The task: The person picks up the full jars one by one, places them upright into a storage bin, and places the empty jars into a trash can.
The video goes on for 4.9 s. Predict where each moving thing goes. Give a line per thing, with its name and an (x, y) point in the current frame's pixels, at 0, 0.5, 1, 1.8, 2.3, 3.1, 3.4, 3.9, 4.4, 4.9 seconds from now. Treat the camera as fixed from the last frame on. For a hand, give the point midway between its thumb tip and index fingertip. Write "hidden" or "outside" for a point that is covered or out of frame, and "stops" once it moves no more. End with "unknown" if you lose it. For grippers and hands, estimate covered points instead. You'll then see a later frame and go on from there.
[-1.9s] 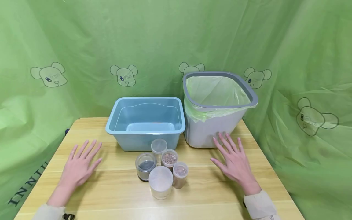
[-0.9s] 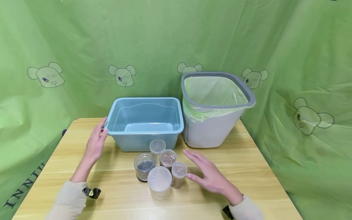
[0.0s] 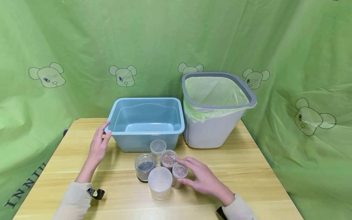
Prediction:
slim clear jar of brown pellets: (179, 175) (180, 175) (179, 176) (184, 164) (187, 147) (170, 121) (165, 114) (159, 104) (153, 101) (154, 102)
right hand: (186, 168) (185, 168) (186, 169) (192, 155) (194, 138) (179, 110) (173, 103) (166, 92) (160, 89) (161, 92)

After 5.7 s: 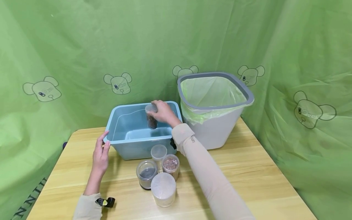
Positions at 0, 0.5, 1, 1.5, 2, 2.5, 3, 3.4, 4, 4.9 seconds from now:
slim clear jar of brown pellets: (152, 116) (154, 119) (153, 123) (153, 126) (155, 127) stops
right hand: (158, 107) (159, 111) (160, 115) (160, 119) (162, 122) (163, 121) (156, 120) (165, 141) (180, 159) (179, 161)

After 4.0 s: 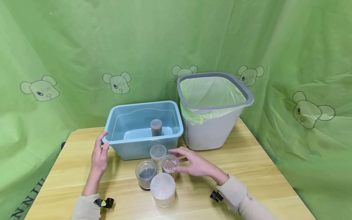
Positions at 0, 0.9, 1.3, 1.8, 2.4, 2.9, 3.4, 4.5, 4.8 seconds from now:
wider clear jar of reddish-brown pieces: (171, 166) (171, 167) (172, 157) (165, 132) (155, 120) (154, 126) (154, 130) (150, 134) (149, 134)
right hand: (180, 159) (178, 161) (180, 146) (175, 122) (165, 109) (162, 119) (161, 127) (160, 132) (160, 132)

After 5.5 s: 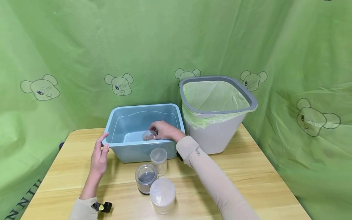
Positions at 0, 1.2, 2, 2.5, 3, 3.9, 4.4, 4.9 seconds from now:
left hand: (117, 138) (117, 138) (116, 138) (113, 137) (151, 159) (159, 174) (161, 178) (161, 178)
right hand: (160, 134) (163, 134) (175, 144) (177, 142) (222, 108) (234, 107) stops

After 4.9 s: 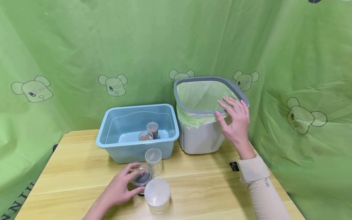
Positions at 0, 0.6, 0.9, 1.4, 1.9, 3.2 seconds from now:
empty clear jar with black lid: (141, 180) (141, 179) (141, 178) (135, 169) (138, 155) (164, 85)
left hand: (155, 178) (155, 177) (154, 176) (147, 168) (147, 154) (173, 81)
right hand: (227, 105) (247, 97) (248, 97) (247, 99) (249, 98) (250, 104)

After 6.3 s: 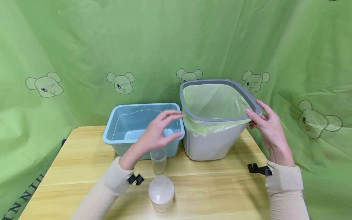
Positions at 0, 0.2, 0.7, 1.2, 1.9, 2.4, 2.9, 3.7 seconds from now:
large empty clear jar with white lid: (161, 193) (161, 193) (161, 193) (163, 197) (169, 167) (167, 124) (178, 92) (197, 92)
left hand: (192, 125) (187, 152) (178, 195) (179, 195) (185, 164) (179, 120) (187, 85) (207, 84)

